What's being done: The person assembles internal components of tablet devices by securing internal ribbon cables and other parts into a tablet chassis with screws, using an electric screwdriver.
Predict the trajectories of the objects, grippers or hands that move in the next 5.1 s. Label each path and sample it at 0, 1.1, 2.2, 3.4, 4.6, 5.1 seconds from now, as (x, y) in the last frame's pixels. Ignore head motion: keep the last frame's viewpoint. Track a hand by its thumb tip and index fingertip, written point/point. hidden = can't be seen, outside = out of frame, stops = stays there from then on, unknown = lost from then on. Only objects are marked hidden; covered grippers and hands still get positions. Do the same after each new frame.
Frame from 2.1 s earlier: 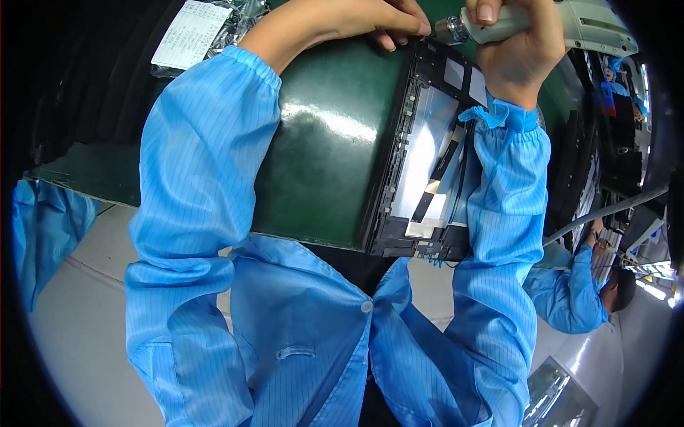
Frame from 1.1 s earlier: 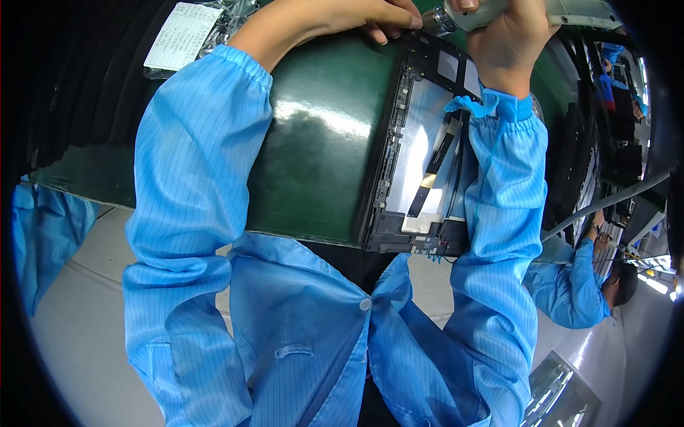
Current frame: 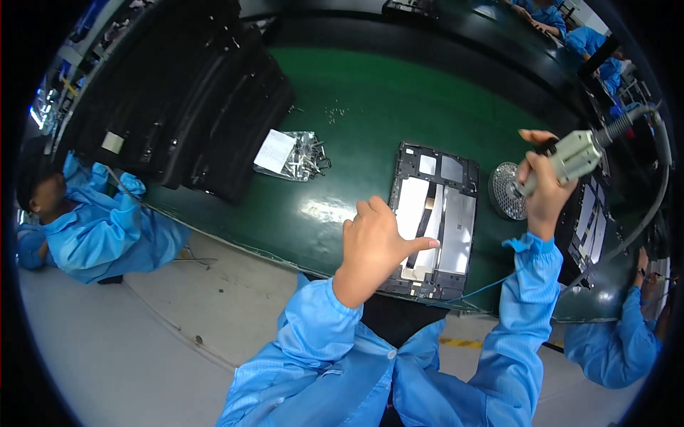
electric screwdriver: (566, 160) (583, 173) (561, 173) (562, 178) (561, 175) (570, 171)
black and silver tablet chassis: (433, 221) (360, 54) (339, 60) stops
black and silver tablet chassis: hidden hidden (116, 57) hidden (416, 210) (416, 210)
left hand: (429, 240)/(379, 218) (348, 47)/(338, 56) (66, 185)/(62, 133) unknown
right hand: (531, 152)/(532, 133) (551, 173)/(551, 155) (530, 173)/(530, 155) (527, 175)/(530, 157) (528, 170)/(527, 150) (542, 162)/(544, 146)

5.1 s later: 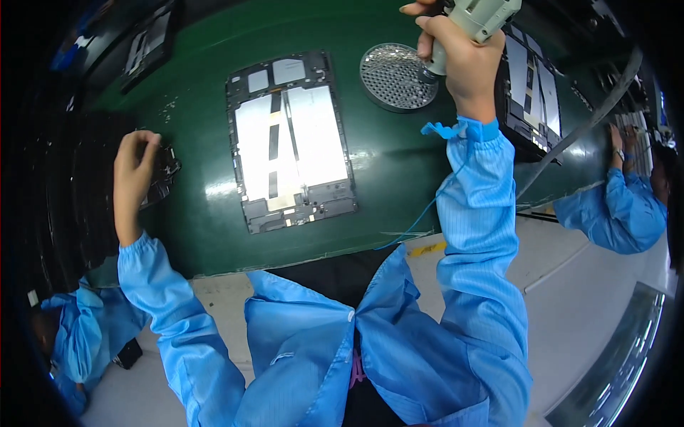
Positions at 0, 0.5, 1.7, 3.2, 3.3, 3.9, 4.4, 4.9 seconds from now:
electric screwdriver: (476, 18) (476, 30) (480, 32) (227, 13) (227, 13) (221, 21) (223, 28) outside
small ribbon cable: (162, 144) (199, 89) (229, 72) (244, 85) (243, 86) (242, 87) (243, 87) hidden
left hand: (153, 137)/(151, 137) (188, 87)/(204, 83) (217, 82)/(221, 78) (237, 85)/(246, 86) (236, 85)/(245, 85) (234, 86)/(243, 86) (235, 85)/(243, 89) (286, 157)/(236, 164)
right hand: (424, 21)/(419, 0) (424, 39)/(419, 19) (428, 41)/(422, 23) (201, 37)/(197, 27) (201, 37)/(195, 28) (196, 40)/(193, 34) (193, 44)/(190, 43) (223, 15)/(225, 15)

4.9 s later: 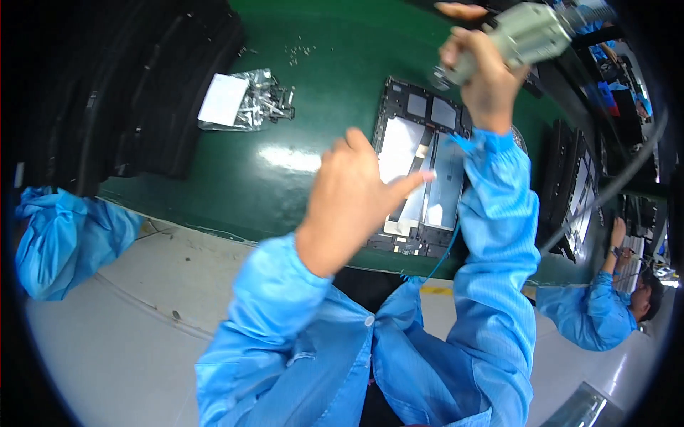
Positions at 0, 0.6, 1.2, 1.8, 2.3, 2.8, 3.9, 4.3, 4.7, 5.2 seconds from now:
electric screwdriver: (518, 39) (594, 156) (577, 159) (560, 118) (576, 125) (576, 138) (572, 146) (569, 150) (562, 150) (563, 152)
black and silver tablet chassis: (420, 169) (438, 101) outside outside stops
black and silver tablet chassis: hidden (527, 56) (527, 56) (516, 45) (509, 66) (410, 172) (401, 166) stops
left hand: (412, 169)/(361, 149) (377, 61)/(361, 59) outside (481, 16)/(461, 15) (413, 21)/outside (372, 167)/(338, 113) (289, 45)/(288, 37) (343, 35)/(327, 23) (335, 35)/(329, 21) (343, 39)/(336, 27)
right hand: (459, 31)/(456, 30) (573, 143)/(574, 120) (559, 141)/(569, 131) (549, 127)/(572, 113) (563, 131)/(572, 125) (553, 119)/(558, 104) (546, 129)/(547, 120) stops

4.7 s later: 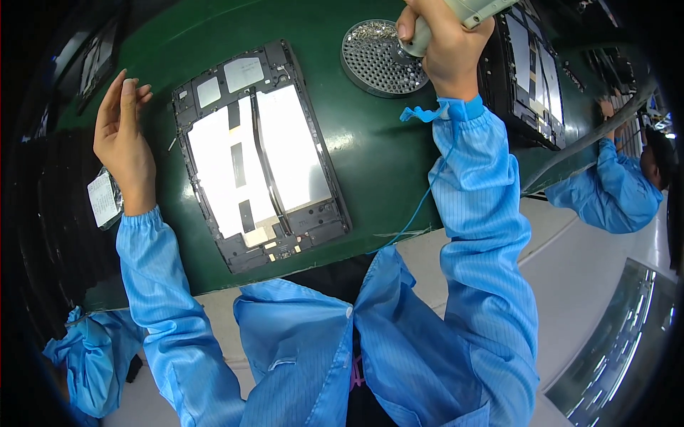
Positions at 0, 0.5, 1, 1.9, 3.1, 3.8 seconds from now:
electric screwdriver: (468, 9) (471, 9) (469, 9) outside (155, 10) (150, 18)
small ribbon cable: (136, 80) (140, 70) (147, 68) (192, 74) (191, 84) (192, 83)
left hand: (127, 87)/(124, 75) (136, 84)/(134, 73) (140, 85)/(137, 75) (177, 83)/(184, 76) (182, 83)/(191, 83) (183, 81)/(191, 81)
right hand: outside outside outside outside (117, 31)/(119, 25) (117, 36)/(120, 33)

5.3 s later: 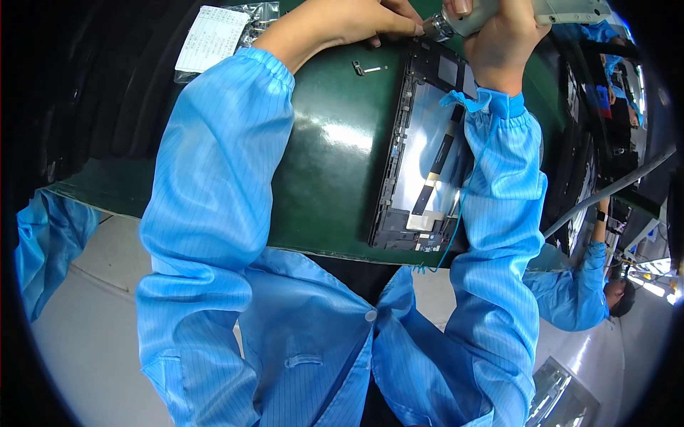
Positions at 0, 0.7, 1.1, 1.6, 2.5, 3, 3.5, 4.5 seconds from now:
electric screwdriver: (534, 10) (614, 164) (604, 170) (597, 170) (568, 141) (583, 146) (594, 150) (608, 167)
black and silver tablet chassis: (430, 147) (430, 147) (447, 143) outside outside stops
black and silver tablet chassis: hidden hidden hidden (588, 104) (588, 104) (548, 66) (574, 40) (431, 152)
left hand: (422, 29)/(416, 34) (433, 152)/(375, 121) (443, 136)/(385, 105) outside (550, 46)/(529, 40) (542, 62)/(529, 47) outside (365, 73)/(361, 51)
right hand: outside (588, 133)/(591, 117) (580, 149)/(588, 136) (579, 152)/(589, 141) (556, 157)/(571, 138) (565, 159)/(589, 142) (582, 153)/(594, 151) (590, 146)/(589, 138)

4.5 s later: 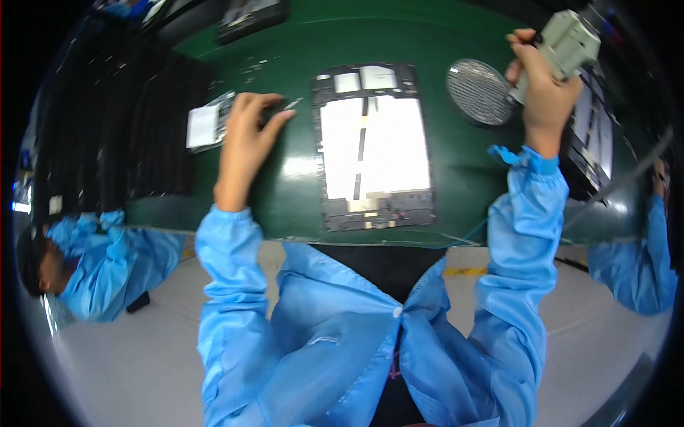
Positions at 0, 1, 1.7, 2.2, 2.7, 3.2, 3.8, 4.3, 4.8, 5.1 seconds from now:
electric screwdriver: (563, 48) (545, 66) (539, 71) (536, 71) (541, 19) (327, 7) (323, 26) (321, 40) (313, 54) (321, 42)
small ribbon cable: (292, 105) (277, 91) (253, 88) (263, 83) (309, 57) (331, 67) (334, 73) (331, 72) stops
left hand: (289, 114)/(281, 102) (269, 101)/(269, 94) (245, 93)/(246, 77) (256, 91)/(257, 78) (300, 68)/(303, 62) (317, 70)/(320, 68) stops
right hand: (521, 41)/(517, 35) (502, 65)/(497, 49) (501, 64)/(493, 47) (498, 62)/(492, 47) (492, 21)/(476, 4) (290, 4)/outside unknown

